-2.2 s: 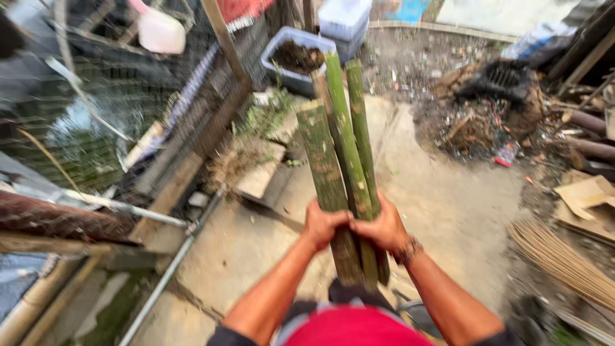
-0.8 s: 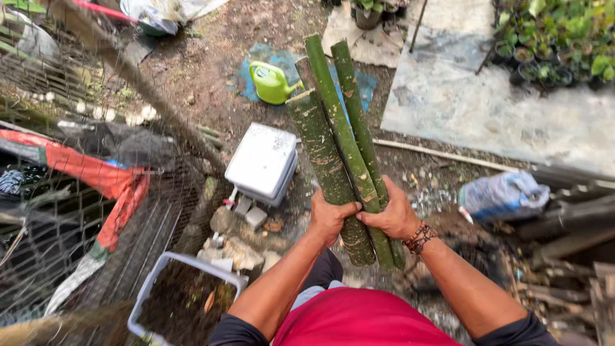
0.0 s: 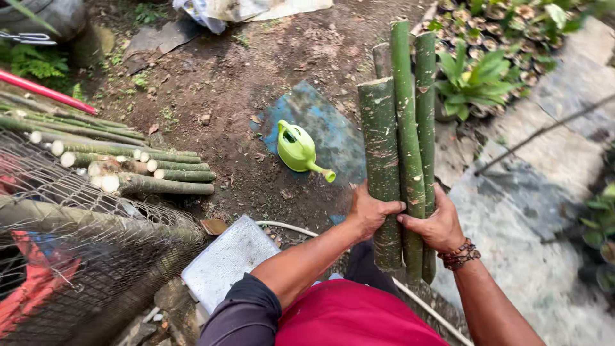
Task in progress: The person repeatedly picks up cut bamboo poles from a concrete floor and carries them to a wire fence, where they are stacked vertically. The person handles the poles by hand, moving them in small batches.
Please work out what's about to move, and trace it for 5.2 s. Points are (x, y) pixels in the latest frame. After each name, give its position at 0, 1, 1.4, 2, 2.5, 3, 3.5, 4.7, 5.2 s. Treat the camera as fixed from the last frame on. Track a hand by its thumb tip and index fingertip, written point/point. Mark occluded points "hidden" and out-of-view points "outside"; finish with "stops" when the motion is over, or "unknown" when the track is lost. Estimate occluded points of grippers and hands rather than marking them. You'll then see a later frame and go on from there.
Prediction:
short thick green pole: (382, 173) outside outside (106, 0) (116, 94) (140, 146) (134, 141) stops
slender bright green pole: (409, 149) outside outside outside (51, 55) (88, 101) (84, 113) (99, 131) (105, 136)
slender dark green pole: (426, 149) outside outside outside (38, 43) (79, 94) (78, 106) (84, 108) (97, 123)
left hand: (402, 204)/(396, 181) outside outside outside/(119, 6) (124, 92)/(126, 101) (148, 144)/(153, 150) (142, 142)/(146, 145) (107, 119)/(104, 122) (110, 125)/(107, 130)
right hand: (400, 218)/(409, 184) outside outside outside (90, 54)/(72, 51) (106, 103)/(90, 100) (108, 109)/(94, 106) (107, 112)/(104, 114) (118, 122)/(111, 124)

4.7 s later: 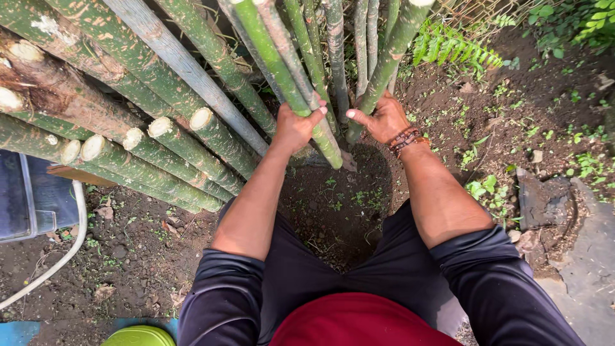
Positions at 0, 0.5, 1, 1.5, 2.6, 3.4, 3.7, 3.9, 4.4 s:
slender bright green pole: (288, 82) (275, 88) (301, 71) (308, 77) (303, 72) (321, 87) stops
slender dark green pole: (384, 67) (345, 83) (364, 74) (346, 74) (332, 65) (330, 67) (329, 66) (327, 67) (331, 75)
left hand: (324, 109)/(320, 99) (308, 108)/(302, 98) (337, 103)/(333, 93) (339, 99)/(332, 94) (326, 100)/(318, 97) (341, 118)/(326, 112) (340, 116)/(324, 114) (341, 117)/(322, 112) (334, 119)/(316, 115)
right hand: (349, 115)/(358, 106) (322, 126)/(341, 107) (345, 117)/(365, 105) (342, 110)/(358, 97) (340, 105)/(353, 95) (340, 104)/(354, 91) (341, 104)/(352, 92) (347, 99)/(357, 86) (356, 103)/(361, 92)

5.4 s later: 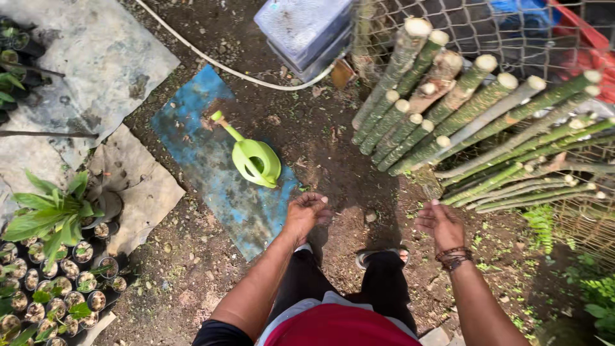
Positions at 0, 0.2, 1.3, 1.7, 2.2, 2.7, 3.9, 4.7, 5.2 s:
left hand: (326, 200)/(325, 198) (261, 195)/(262, 196) outside outside outside outside outside outside outside
right hand: (435, 202)/(426, 205) (375, 181)/(369, 186) outside outside outside outside outside outside outside

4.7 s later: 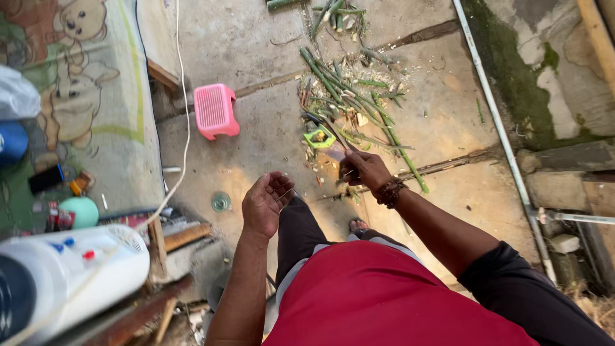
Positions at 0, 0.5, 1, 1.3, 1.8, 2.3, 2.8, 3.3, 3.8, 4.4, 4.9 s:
bunch of thin green sticks: hidden (333, 2) (333, 2) (333, 2) (333, 2) outside outside outside outside outside outside
left hand: (264, 177)/(278, 176) (174, 21)/(189, 28) outside outside outside outside outside outside outside outside outside
right hand: (349, 151)/(343, 166) (230, 48)/(229, 63) outside outside outside outside outside (324, 3)/(328, 13) outside outside (315, 0)/(325, 6)

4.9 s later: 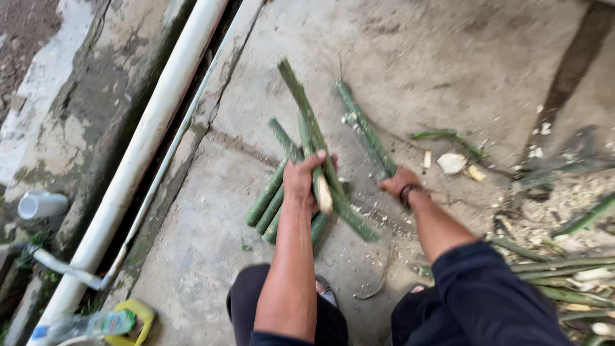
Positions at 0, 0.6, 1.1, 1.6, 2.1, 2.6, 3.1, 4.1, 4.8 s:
bunch of thin green sticks: (312, 154) (408, 259) hidden hidden hidden hidden hidden hidden hidden
speckled green pole paired with knobby gray stick: (370, 137) (610, 266) hidden hidden hidden hidden hidden hidden hidden
left hand: (324, 155)/(321, 148) (499, 323)/(445, 255) unknown
right hand: (382, 188)/(396, 177) outside unknown

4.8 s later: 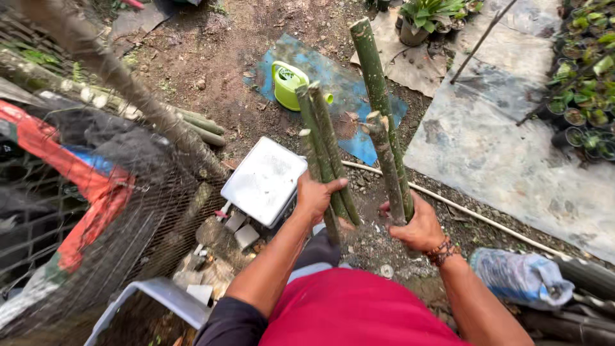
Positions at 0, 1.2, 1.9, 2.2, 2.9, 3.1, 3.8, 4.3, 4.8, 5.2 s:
bunch of thin green sticks: (325, 159) outside outside outside outside outside (118, 74) (123, 85) (122, 90) (125, 96)
speckled green pole paired with knobby gray stick: (382, 135) outside outside outside outside outside (91, 100) (97, 111) (98, 104) (91, 88)
left hand: (346, 179)/(338, 169) outside outside outside outside outside (117, 64)/(116, 70) (121, 78)/(123, 85) (123, 82)/(122, 87) (125, 88)/(125, 93)
right hand: (389, 225)/(390, 200) outside outside outside outside outside (116, 92)/(104, 92) (119, 98)/(108, 98) (125, 92)/(121, 94) (104, 83)/(96, 86)

